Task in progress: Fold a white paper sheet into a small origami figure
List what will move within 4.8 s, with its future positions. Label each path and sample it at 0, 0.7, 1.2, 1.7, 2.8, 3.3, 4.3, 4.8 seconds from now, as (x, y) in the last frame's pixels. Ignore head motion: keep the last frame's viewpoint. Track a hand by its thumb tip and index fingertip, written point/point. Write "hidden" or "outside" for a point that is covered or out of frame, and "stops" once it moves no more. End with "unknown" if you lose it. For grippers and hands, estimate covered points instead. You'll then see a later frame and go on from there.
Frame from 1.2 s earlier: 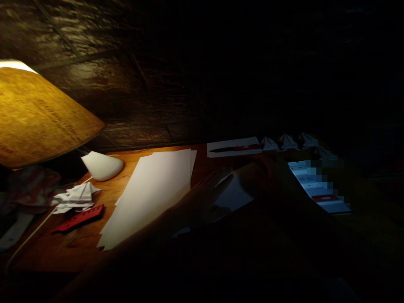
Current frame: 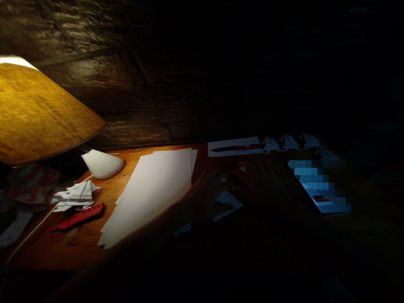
white paper sheet with creases: (229, 197) (231, 192) (234, 190) (234, 189) (229, 193) (234, 171) (231, 176) (233, 180)
left hand: (232, 208)/(235, 185) (229, 206)/(232, 187) (220, 186)/(209, 191) (210, 183)/(200, 192) (218, 192)/(221, 179) (206, 168)/(210, 164) (211, 172)/(212, 163) (207, 179)/(211, 170)
right hand: (234, 185)/(233, 173) (243, 176)/(245, 166) (253, 172)/(249, 164) (253, 172)/(252, 164) (237, 195)/(235, 168) (251, 163)/(254, 160) (248, 164)/(246, 158) unknown

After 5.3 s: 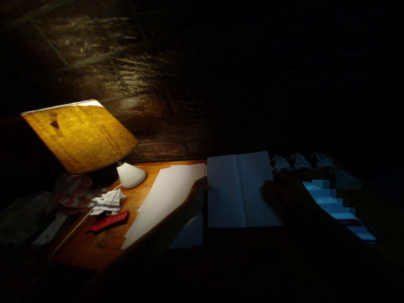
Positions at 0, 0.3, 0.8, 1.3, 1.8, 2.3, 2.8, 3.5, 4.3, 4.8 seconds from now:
white paper sheet with creases: (241, 190) (241, 189) (249, 201) (244, 197) (241, 193) (242, 195) (251, 204) stops

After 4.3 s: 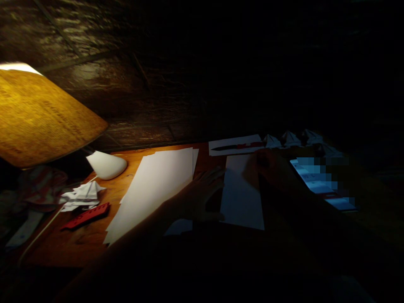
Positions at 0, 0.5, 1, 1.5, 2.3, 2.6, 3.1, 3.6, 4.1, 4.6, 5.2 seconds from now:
white paper sheet with creases: (242, 190) (242, 189) (243, 188) (242, 189) (236, 212) (236, 215) (242, 223) (245, 202) (232, 184) (232, 191) (231, 193)
left hand: (222, 221)/(228, 190) (223, 221)/(230, 178) (223, 222)/(228, 184) (223, 221)/(226, 185) (223, 223)/(228, 184) (218, 231)/(229, 183) (224, 225)/(235, 197) (225, 199)/(226, 170) (220, 181)/(218, 184) (221, 183)/(222, 186) (218, 180)/(222, 187)
right hand: (254, 164)/(254, 155) (255, 163)/(252, 154) (254, 161)/(254, 157) (255, 169)/(257, 162) (254, 219)/(249, 229) (257, 223)/(250, 237) (244, 218)/(243, 218) (240, 195)/(237, 184) (234, 191)/(239, 183) (239, 182)/(239, 183) (237, 184)/(238, 187)

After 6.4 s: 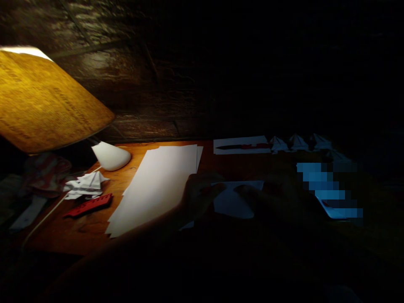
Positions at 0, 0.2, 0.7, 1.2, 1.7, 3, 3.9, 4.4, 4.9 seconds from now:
white paper sheet with creases: (236, 198) (236, 200) (233, 198) (234, 202) (231, 202) (232, 198) (257, 209) (256, 216) (256, 218)
left hand: (229, 185)/(230, 189) (227, 184)/(229, 189) (225, 183)/(230, 187) (224, 183)/(227, 189) (223, 181)/(224, 188) (221, 182)/(225, 186) (226, 186)/(224, 191) (237, 210)/(246, 204) (236, 212)/(244, 205)
right hand: (241, 187)/(241, 188) (246, 183)/(244, 188) (250, 183)/(248, 192) (250, 183)/(252, 195) (250, 178)/(255, 193) (242, 188)/(242, 187) (247, 180)/(252, 188) (242, 183)/(248, 191) (251, 193)/(251, 188)

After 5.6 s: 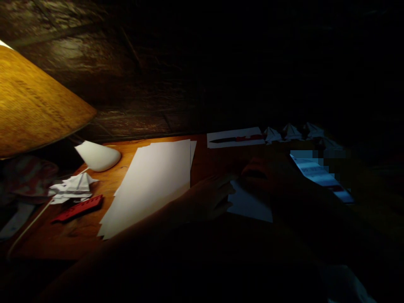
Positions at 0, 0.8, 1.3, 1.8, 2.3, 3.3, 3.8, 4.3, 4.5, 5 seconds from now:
white paper sheet with creases: (249, 203) (234, 189) (234, 189) (236, 201) (241, 196) (241, 201) (238, 201) (239, 201) (239, 201) (240, 194)
left hand: (229, 205)/(234, 195) (230, 206)/(238, 195) (230, 207)/(235, 196) (229, 209)/(239, 195) (227, 206)/(235, 199) (225, 208)/(244, 189) (227, 208)/(247, 188) (227, 206)/(245, 189) (228, 208)/(246, 188) (227, 208)/(237, 193)
right hand: (243, 180)/(241, 179) (228, 220)/(236, 182) (228, 226)/(234, 184) (238, 221)/(239, 182) (253, 222)/(252, 183) (242, 216)/(243, 183) (243, 216)/(243, 184) (243, 217)/(244, 184) (242, 214)/(246, 182) (255, 201)/(255, 180)

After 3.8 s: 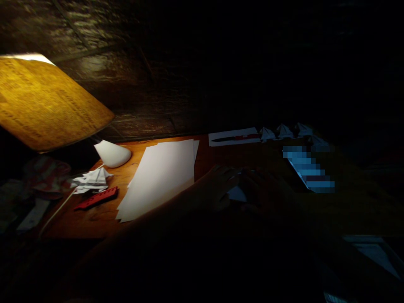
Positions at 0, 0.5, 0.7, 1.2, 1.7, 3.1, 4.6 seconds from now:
white paper sheet with creases: (237, 190) (237, 189) (237, 190) (238, 184) (234, 178) (234, 181) (236, 177)
left hand: (227, 196)/(244, 179) (227, 195)/(242, 180) (228, 196)/(243, 179) (227, 196)/(236, 183) (221, 189)/(227, 176) (223, 191)/(233, 175) (221, 190)/(227, 176)
right hand: (241, 202)/(241, 176) (240, 202)/(242, 175) (240, 199)/(243, 173) (251, 189)/(252, 172) (242, 173)/(236, 166) (244, 176)/(234, 165) (253, 183)/(246, 161)

